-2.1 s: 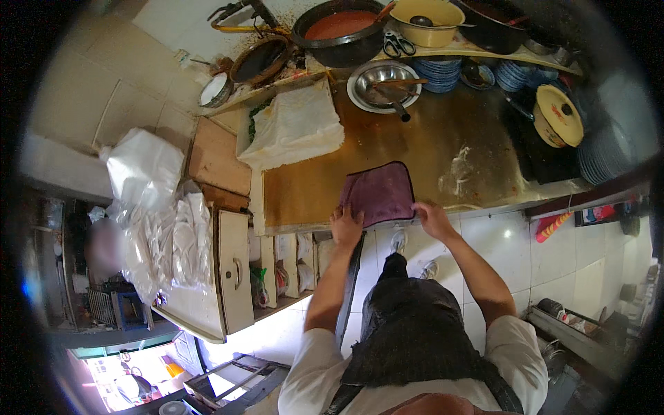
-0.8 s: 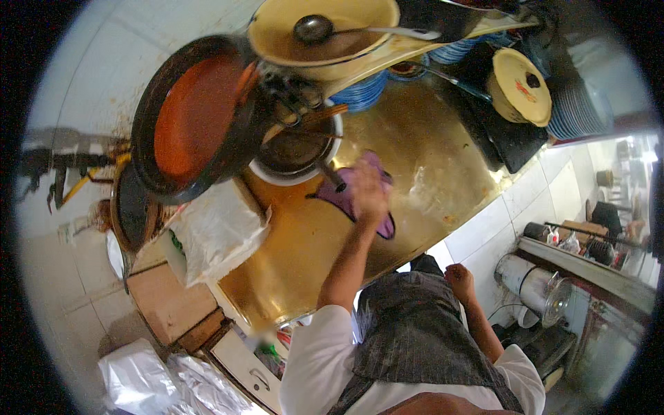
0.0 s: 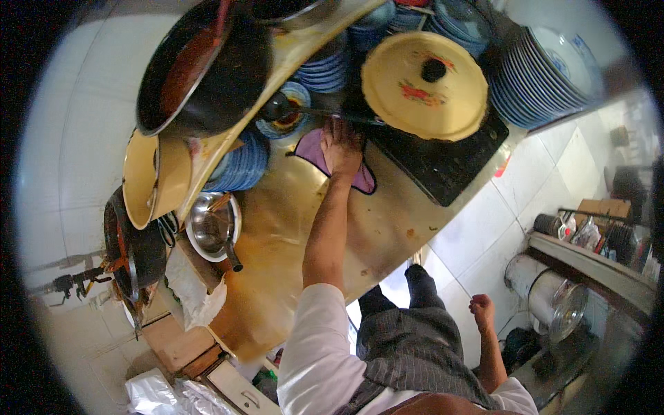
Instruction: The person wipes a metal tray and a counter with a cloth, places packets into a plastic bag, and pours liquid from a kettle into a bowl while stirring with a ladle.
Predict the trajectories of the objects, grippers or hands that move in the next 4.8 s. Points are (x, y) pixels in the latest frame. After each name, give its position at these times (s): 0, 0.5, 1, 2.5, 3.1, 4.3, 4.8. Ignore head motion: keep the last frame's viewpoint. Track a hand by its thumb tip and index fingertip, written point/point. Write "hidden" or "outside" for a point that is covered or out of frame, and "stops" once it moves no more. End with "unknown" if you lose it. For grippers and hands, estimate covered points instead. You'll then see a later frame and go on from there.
purple cloth: (334, 161) (409, 215) (268, 328) (243, 337) (346, 255) (353, 249) (353, 247)
yellow enamel lid with black knob: (425, 85) (425, 85) (425, 85) (425, 85) (425, 85) (429, 72) (474, 34)
left hand: (357, 142)/(345, 126) (448, 226)/(439, 201) (270, 313)/(259, 306) (240, 330)/(229, 330) (369, 255)/(354, 238) (379, 249)/(364, 230) (380, 248)/(365, 230)
right hand: (473, 304)/(472, 299) (458, 298)/(456, 292) (442, 318)/(442, 315) (404, 304)/(403, 301) (494, 178)/(504, 143) (437, 61)/(429, 40) (488, 35)/(477, 17)

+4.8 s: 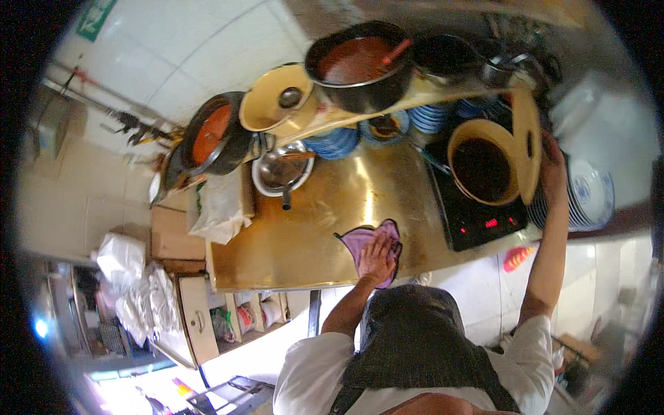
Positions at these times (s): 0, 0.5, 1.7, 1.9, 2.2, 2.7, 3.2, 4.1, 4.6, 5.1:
purple cloth: (371, 249) (374, 252) (312, 258) (310, 262) (302, 266) (307, 257) (307, 257) hidden hidden hidden
yellow enamel lid with black knob: (527, 143) (455, 203) (367, 212) (367, 212) (367, 212) (367, 212) (367, 212) (367, 212) hidden hidden
yellow enamel bowl: (278, 100) (278, 100) (271, 102) (265, 119) (260, 185) (253, 339) (240, 405) (202, 399) (183, 384) (166, 381)
metal ladle: (293, 103) (293, 103) (280, 112) (281, 126) (281, 195) (271, 340) (249, 410) (203, 409) (181, 395) (166, 388)
left hand: (392, 259)/(389, 240) (389, 258)/(387, 240) (321, 259)/(314, 244) (321, 265)/(312, 249) (304, 277)/(289, 264) (281, 374)/(290, 364) outside/(265, 413) outside/(211, 414) (193, 403)/(188, 400) (174, 395)/(172, 393)
right hand: (536, 147)/(537, 132) (467, 216)/(459, 201) (292, 104)/(298, 106) (297, 126)/(297, 126) (305, 199)/(305, 192) (292, 344)/(291, 336) (258, 398)/(258, 396) (211, 394)/(211, 392) (189, 379)/(189, 378) (171, 377)/(171, 376)

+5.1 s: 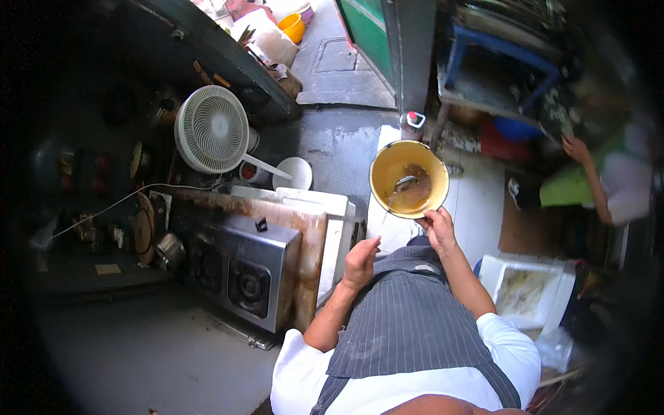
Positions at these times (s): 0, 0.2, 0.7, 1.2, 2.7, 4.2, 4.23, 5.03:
yellow enamel bowl: (409, 179) (383, 116) (328, 37) (297, 1) outside (279, 30) (279, 32) (325, 85)
metal ladle: (394, 199) (360, 131) (301, 31) outside outside (272, 10) (273, 11) (312, 67)
left hand: (374, 249)/(379, 239) (352, 178)/(353, 168) (289, 51)/(292, 49) (260, 5)/(262, 6) outside (276, 7)/(276, 9) (276, 9)/(276, 11) (308, 54)/(314, 59)
right hand: (427, 211)/(426, 205) (406, 141)/(405, 138) (344, 45)/(344, 45) (309, 2)/(310, 3) outside (281, 22)/(281, 26) (281, 23)/(280, 27) (316, 71)/(319, 76)

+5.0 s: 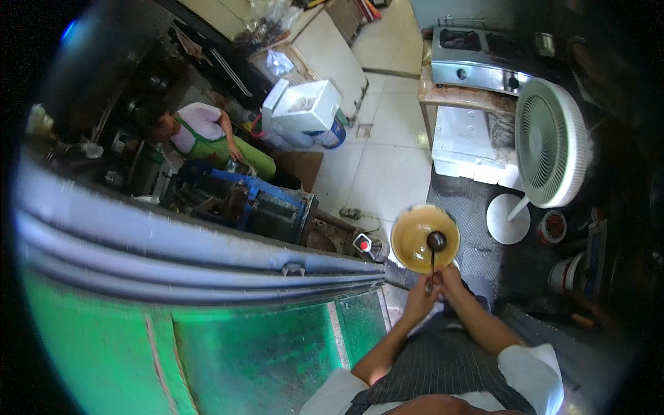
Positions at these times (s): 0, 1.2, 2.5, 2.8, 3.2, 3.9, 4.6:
yellow enamel bowl: (425, 239) (377, 29) (405, 0) (417, 4) (425, 13) (419, 8) outside
metal ladle: (434, 259) (378, 35) (406, 2) (415, 4) (426, 12) (419, 7) outside
black electric kettle: hidden (472, 26) (472, 26) (472, 26) (472, 26) (450, 14) outside
left hand: (437, 289)/(430, 276) (366, 40)/(367, 40) (399, 2)/(399, 2) (409, 2)/(409, 3) (420, 9)/(419, 11) (413, 4)/(413, 7) outside
right hand: (437, 270)/(434, 262) (380, 38)/(381, 38) (434, 13)/(435, 14) (455, 27)/(456, 27) (474, 35)/(481, 38) (455, 20)/(457, 22) outside

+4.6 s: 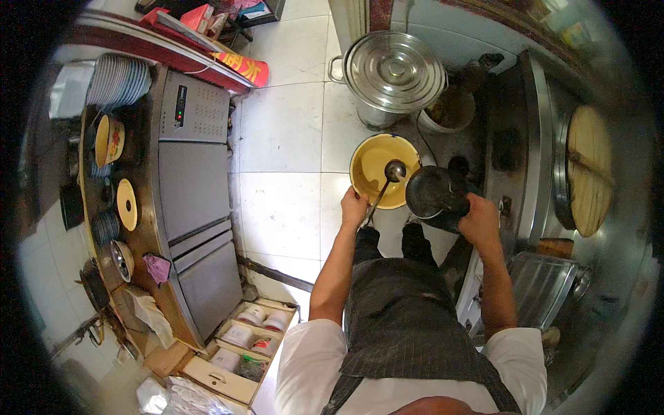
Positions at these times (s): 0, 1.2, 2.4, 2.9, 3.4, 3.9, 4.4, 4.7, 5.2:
yellow enamel bowl: (385, 171) (381, 165) (374, 190) (394, 199) (398, 191) (395, 188) (385, 185) (333, 207) (283, 344)
metal ladle: (383, 190) (379, 184) (378, 203) (396, 205) (399, 198) (396, 194) (385, 199) (329, 221) (290, 380)
black electric kettle: (437, 195) (433, 197) (446, 186) (466, 173) (465, 169) (462, 173) (462, 173) (462, 173) hidden
left hand: (366, 194)/(364, 190) (366, 189)/(364, 182) (363, 210)/(362, 206) (384, 211)/(383, 206) (388, 204)/(387, 200) (382, 203)/(382, 199) (368, 219)/(366, 217) (320, 251)/(319, 251) (306, 380)/(301, 381)
right hand: (468, 214)/(468, 205) (468, 203)/(467, 192) (442, 208)/(445, 207) (458, 189)/(463, 199) (454, 186)/(458, 193) (449, 191)/(447, 194) (410, 210)/(409, 203) (374, 220)/(369, 212) (306, 330)/(299, 328)

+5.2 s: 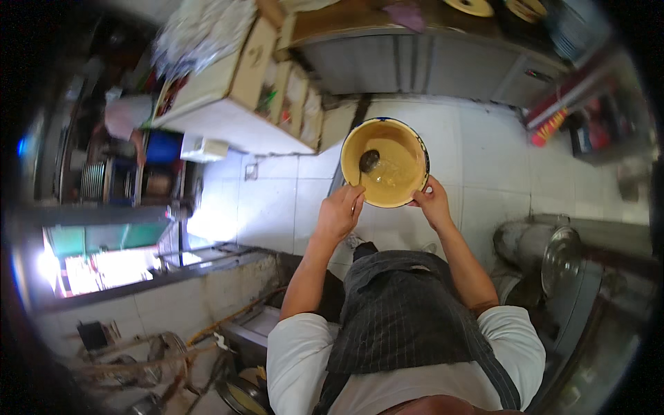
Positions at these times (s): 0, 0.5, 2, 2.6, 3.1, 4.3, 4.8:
yellow enamel bowl: (385, 162) (236, 199) (135, 235) (127, 263) (120, 276) (118, 288) (119, 292)
metal ladle: (362, 174) (216, 206) (130, 239) (123, 266) (120, 281) (115, 290) (114, 291)
left hand: (363, 196)/(363, 190) (213, 211)/(218, 212) (128, 243)/(131, 243) (123, 272)/(124, 270) (119, 285)/(120, 283) (116, 288)/(116, 288) (114, 288)/(115, 288)
right hand: (413, 193)/(416, 185) (258, 203)/(258, 198) (138, 227)/(138, 227) (127, 255)/(128, 255) (121, 270)/(120, 269) (119, 283)/(118, 283) (118, 285)/(119, 286)

